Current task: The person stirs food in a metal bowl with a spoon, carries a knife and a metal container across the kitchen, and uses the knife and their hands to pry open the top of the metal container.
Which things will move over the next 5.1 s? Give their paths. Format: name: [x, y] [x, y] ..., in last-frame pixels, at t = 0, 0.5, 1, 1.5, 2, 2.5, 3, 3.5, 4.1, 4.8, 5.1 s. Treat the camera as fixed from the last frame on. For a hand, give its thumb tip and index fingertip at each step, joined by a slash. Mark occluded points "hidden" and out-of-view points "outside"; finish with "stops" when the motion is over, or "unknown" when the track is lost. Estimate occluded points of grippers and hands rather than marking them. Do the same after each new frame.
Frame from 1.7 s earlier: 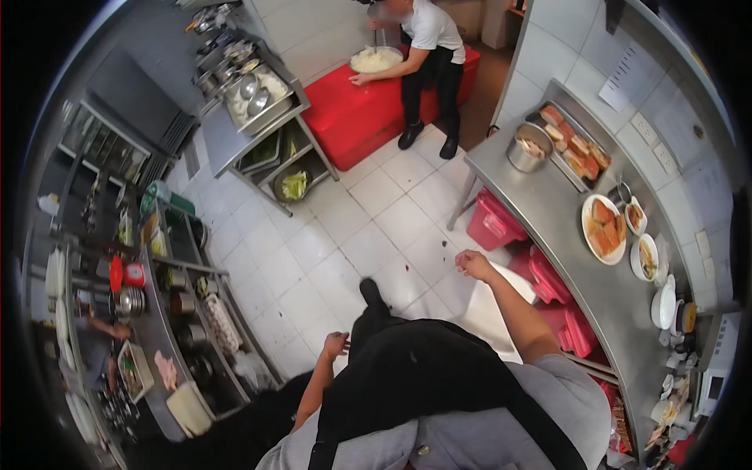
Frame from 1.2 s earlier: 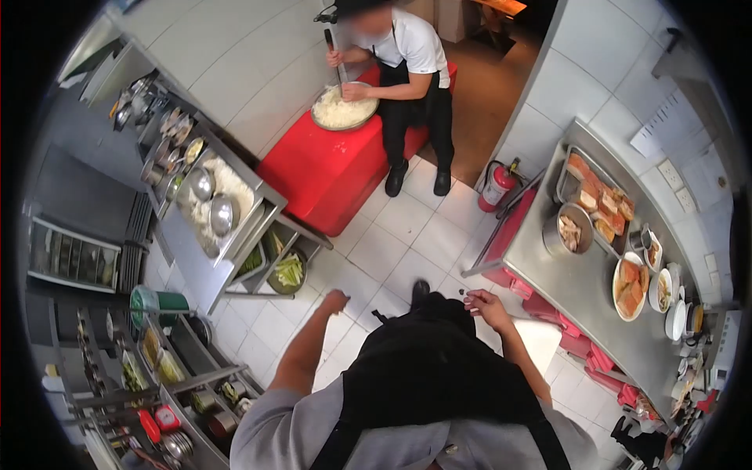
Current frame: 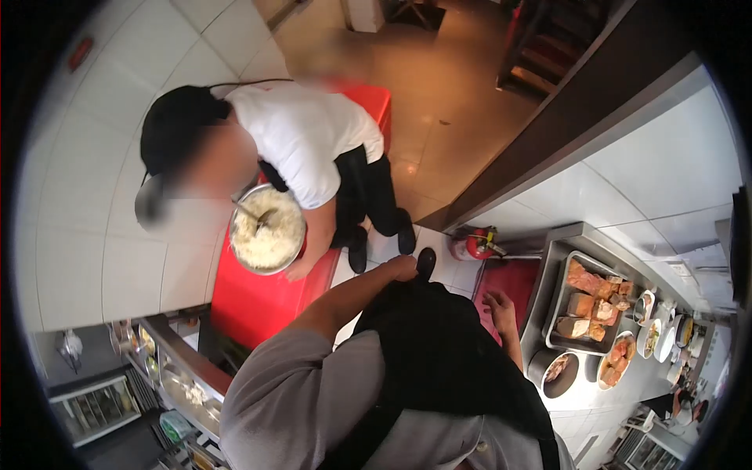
metal pot of mixed food: hidden [318, 62] [318, 62] [318, 62] [318, 62] [318, 62] [318, 61] [320, 69] [341, 37] outside outside
left hand: [416, 273]/[409, 268] [447, 186]/[442, 185] [411, 129]/[404, 131] [397, 121]/[392, 123] [394, 84]/[387, 88] [370, 48]/[375, 59] [322, 63]/[326, 72] [318, 78]/[319, 82] [328, 38]/[322, 43] outside outside
right hand: [488, 296]/[486, 293] [504, 272]/[502, 271] [494, 214]/[493, 220] [492, 132]/[491, 138] [499, 111]/[498, 117] [517, 94]/[517, 99] [451, 24]/[452, 30] [449, 18]/[451, 24] [440, 11]/[440, 14] outside outside

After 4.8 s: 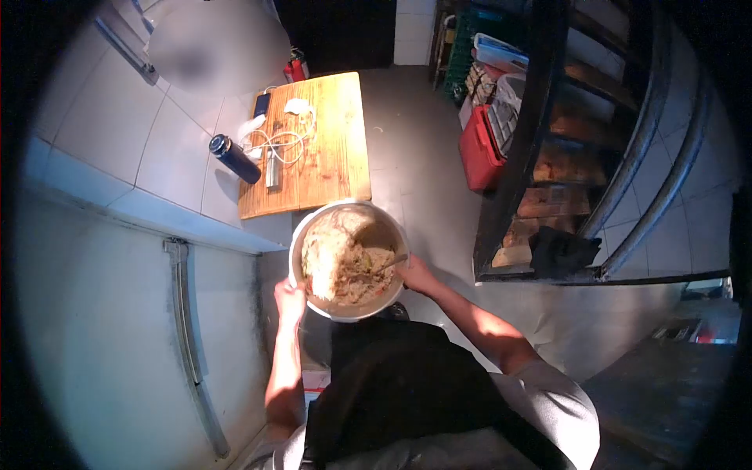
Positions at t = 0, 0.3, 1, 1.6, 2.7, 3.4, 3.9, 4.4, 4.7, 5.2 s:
metal pot of mixed food: [349, 260] [341, 198] [300, 153] [280, 140] [280, 140] hidden hidden hidden hidden hidden
large square metal tin: [313, 384] [313, 384] [313, 384] [313, 384] [313, 384] [315, 395] [313, 391] [311, 394] [314, 391] [354, 401]
left hand: [304, 281]/[307, 280] [291, 212]/[293, 211] [263, 168]/[266, 164] [275, 216]/[286, 228] [498, 393]/[501, 384] [433, 393]/[431, 390] [419, 402]/[419, 399] [423, 389]/[421, 381] [427, 378]/[423, 373] [521, 465]/[520, 460]
right hand: [393, 266]/[395, 259] [381, 208]/[380, 208] [338, 154]/[338, 154] [344, 129]/[346, 137] [305, 420]/[309, 418] [291, 407]/[287, 405] [308, 422]/[302, 415] [303, 423]/[306, 422] [311, 418]/[314, 416] [363, 439]/[362, 429]

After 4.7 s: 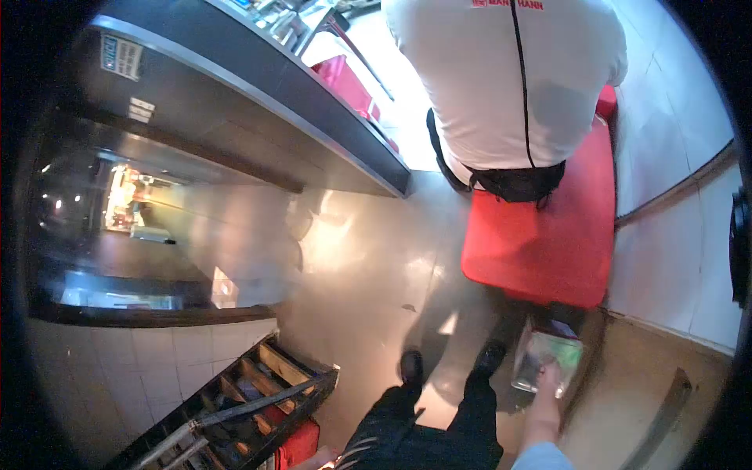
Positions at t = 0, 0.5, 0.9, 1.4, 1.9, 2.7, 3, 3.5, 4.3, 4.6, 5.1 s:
large square metal tin: [548, 357] [481, 358] [413, 292] [398, 189] [416, 118] [426, 54] [432, 37] [429, 7] outside outside outside
left hand: [344, 447]/[347, 451] [276, 284]/[280, 291] [140, 65]/[120, 61] [178, 36]/[152, 40] [181, 47]/[161, 57] [335, 34]/[336, 41] [338, 6]/[342, 8] outside outside outside outside
right hand: [554, 357]/[549, 360] [486, 351]/[481, 363] [396, 299]/[411, 306] [373, 192]/[389, 197] [403, 118]/[409, 120] [412, 47]/[421, 52] [423, 31]/[430, 36] [419, 2]/[424, 7] outside outside outside

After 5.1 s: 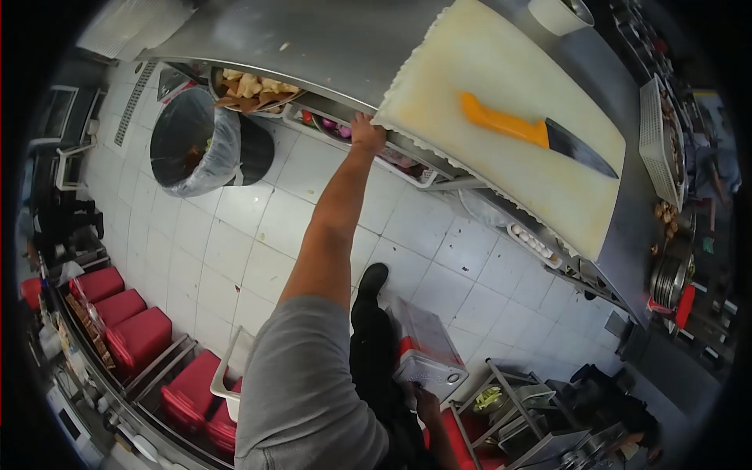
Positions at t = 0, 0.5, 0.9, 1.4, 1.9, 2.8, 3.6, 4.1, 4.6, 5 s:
large square metal tin: [424, 350] [423, 357] [423, 368] [349, 362] [183, 326] [96, 222] [81, 139] [81, 105] [79, 78] [89, 60]
cleaver with brown handle: hidden [369, 138] [272, 337] [204, 403] [148, 366] [121, 320] [70, 210] [57, 153] [65, 125] hidden
left hand: [380, 127]/[379, 117] [346, 181]/[338, 167] [278, 361]/[272, 355] [222, 424]/[225, 425] [162, 386]/[165, 392] [121, 342]/[126, 342] [68, 225]/[68, 227] [55, 162]/[55, 168] [60, 135]/[59, 139] unknown
right hand: [416, 395]/[414, 389] [420, 390]/[416, 385] [419, 374]/[419, 375] [353, 365]/[361, 364] [190, 320]/[203, 321] [103, 220]/[107, 224] [84, 143]/[87, 143] [83, 110]/[87, 110] [79, 82]/[83, 82] [89, 65]/[92, 65]

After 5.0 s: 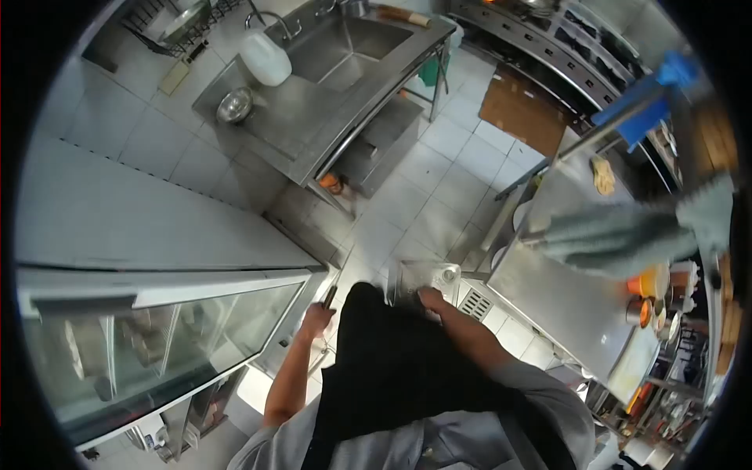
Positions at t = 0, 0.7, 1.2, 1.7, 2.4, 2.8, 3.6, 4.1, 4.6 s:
large square metal tin: [423, 288] [460, 204] [485, 162] [513, 129] [550, 150] [584, 168] [590, 179] stops
cleaver with brown handle: [334, 288] [436, 76] [473, 52] [567, 49] [590, 97] [599, 111] [597, 128] [596, 168] [594, 170]
left hand: [334, 309]/[327, 311] [412, 98]/[405, 99] [456, 54]/[451, 52] [547, 39]/[544, 38] [580, 83]/[578, 83] [592, 98]/[589, 97] [592, 115]/[589, 113] [578, 124]/[579, 129] [606, 155]/[609, 159]
right hand: [416, 295]/[420, 294] [447, 205]/[447, 210] [474, 155]/[473, 158] [505, 119]/[504, 123] [554, 141]/[549, 146] [585, 161]/[583, 164] [598, 149]/[595, 154] [588, 149]/[587, 151] [587, 155]/[584, 156]

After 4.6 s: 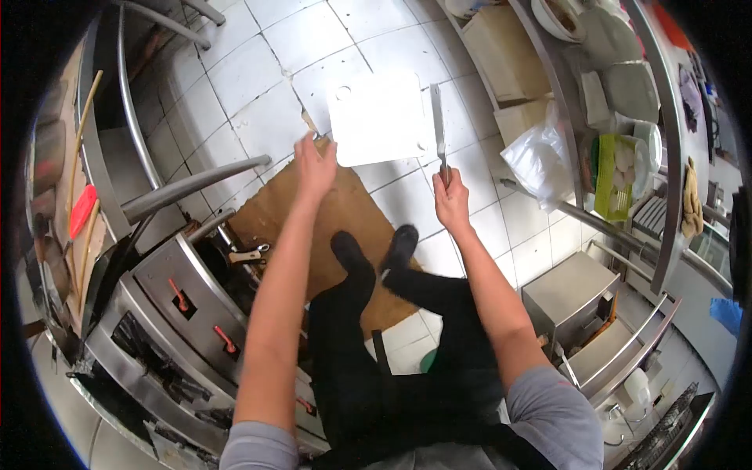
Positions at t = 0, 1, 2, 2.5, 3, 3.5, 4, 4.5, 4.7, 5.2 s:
cleaver with brown handle: [439, 132] [445, 114] [450, 115] [474, 94] [455, 112] [457, 91] [407, 35] [461, 83] [461, 90] [466, 93]
left hand: [335, 143]/[312, 131] [333, 74]/[338, 77] [344, 108]/[331, 98] [333, 116]/[300, 114] [341, 96]/[315, 89] [331, 112]/[323, 108] [336, 130]/[327, 125] [336, 106]/[334, 101] [330, 105]/[332, 104] [317, 119]/[326, 115]
right hand: [437, 175]/[444, 177] [418, 156]/[438, 148] [419, 157]/[432, 149] [454, 128]/[461, 121] [430, 137]/[436, 136] [435, 120]/[441, 118] [406, 68]/[411, 64] [436, 113]/[446, 108] [442, 126]/[451, 122] [445, 125]/[450, 121]

